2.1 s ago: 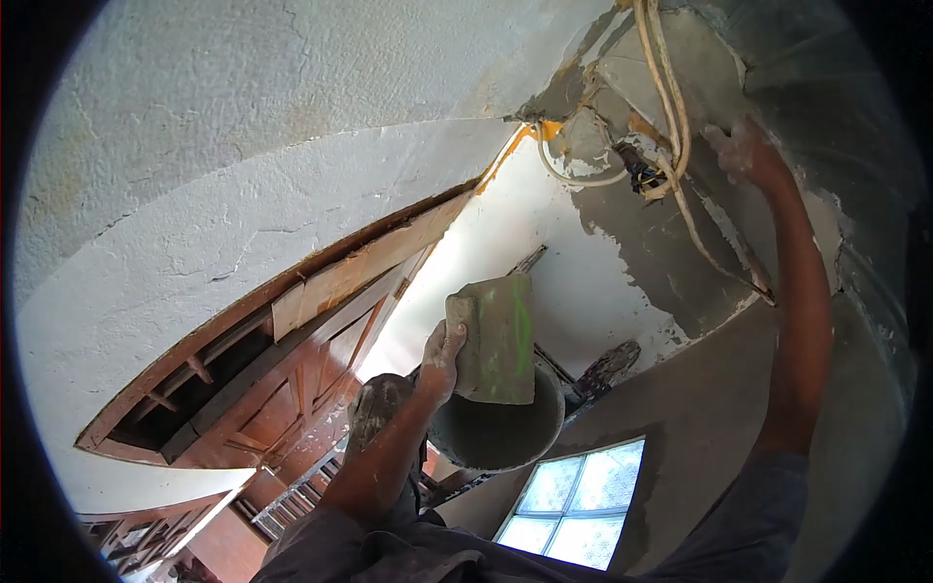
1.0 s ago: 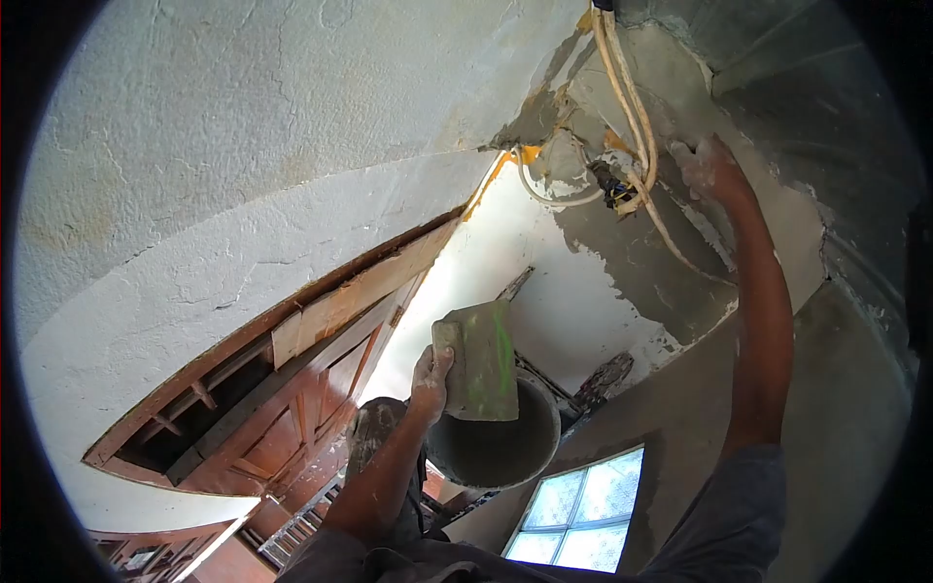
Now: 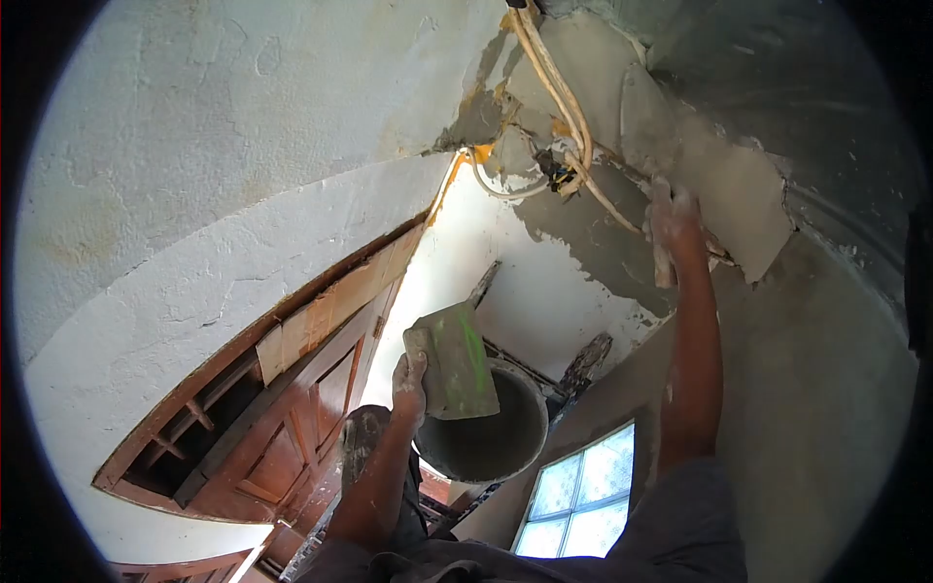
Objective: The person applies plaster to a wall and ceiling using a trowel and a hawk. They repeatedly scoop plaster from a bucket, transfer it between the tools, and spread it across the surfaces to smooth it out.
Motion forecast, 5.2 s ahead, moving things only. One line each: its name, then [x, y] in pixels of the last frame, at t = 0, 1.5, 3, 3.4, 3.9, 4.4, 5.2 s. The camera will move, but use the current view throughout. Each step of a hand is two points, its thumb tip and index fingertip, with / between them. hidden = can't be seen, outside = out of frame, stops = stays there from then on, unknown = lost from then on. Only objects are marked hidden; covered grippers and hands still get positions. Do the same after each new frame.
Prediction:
metal plastering trowel: [650, 143] [601, 127] [503, 100] [628, 138] [589, 117] [652, 158] [716, 211]
right hand: [653, 176]/[650, 201] [617, 144]/[632, 157] [496, 135]/[485, 158] [639, 242]/[634, 251] [602, 150]/[617, 149] [664, 204]/[674, 213] [707, 235]/[705, 245]

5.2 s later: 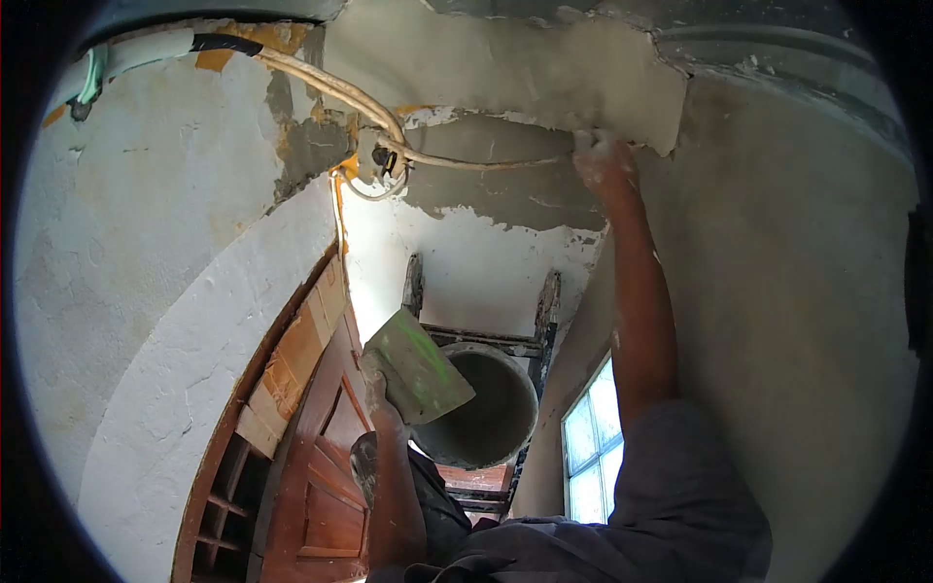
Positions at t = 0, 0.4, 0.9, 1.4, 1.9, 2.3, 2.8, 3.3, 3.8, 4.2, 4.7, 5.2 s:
green plastering hawk: [417, 367] [415, 369] [343, 382] [334, 332] [430, 377] [417, 385] [415, 383] [419, 384] [431, 385] [433, 383] stops
metal plastering trowel: [580, 102] [592, 195] [457, 355] [451, 366] [536, 107] [565, 89] [520, 100] [458, 94] [575, 99] [626, 93] [634, 95] [568, 103]
left hand: [378, 374]/[387, 362] [376, 378]/[391, 362] [299, 389]/[320, 364] [296, 360]/[301, 340] [394, 378]/[400, 365] [387, 389]/[393, 381] [385, 386]/[390, 378] [384, 388]/[391, 381] [395, 386]/[401, 379] [396, 385]/[403, 379] stops
right hand: [580, 131]/[588, 141] [600, 238]/[588, 251] [499, 371]/[508, 380] [508, 360]/[507, 344] [574, 164]/[585, 184] [589, 131]/[602, 145] [550, 132]/[558, 135] [488, 129]/[507, 132] [584, 131]/[586, 153] [618, 131]/[606, 152] [632, 129]/[618, 148] [568, 157]/[563, 185]

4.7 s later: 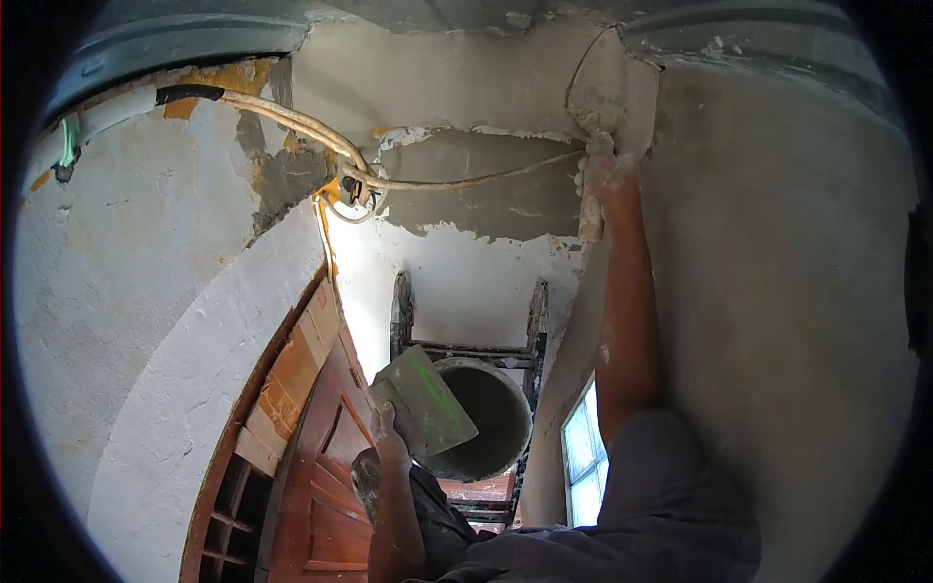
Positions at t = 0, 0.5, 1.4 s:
metal plastering trowel: [599, 96] [531, 112] [508, 116]
left hand: [386, 405]/[393, 396] [391, 404]/[398, 397] [399, 396]/[410, 386]
right hand: [600, 132]/[588, 153] [535, 168]/[534, 196] [525, 178]/[515, 199]

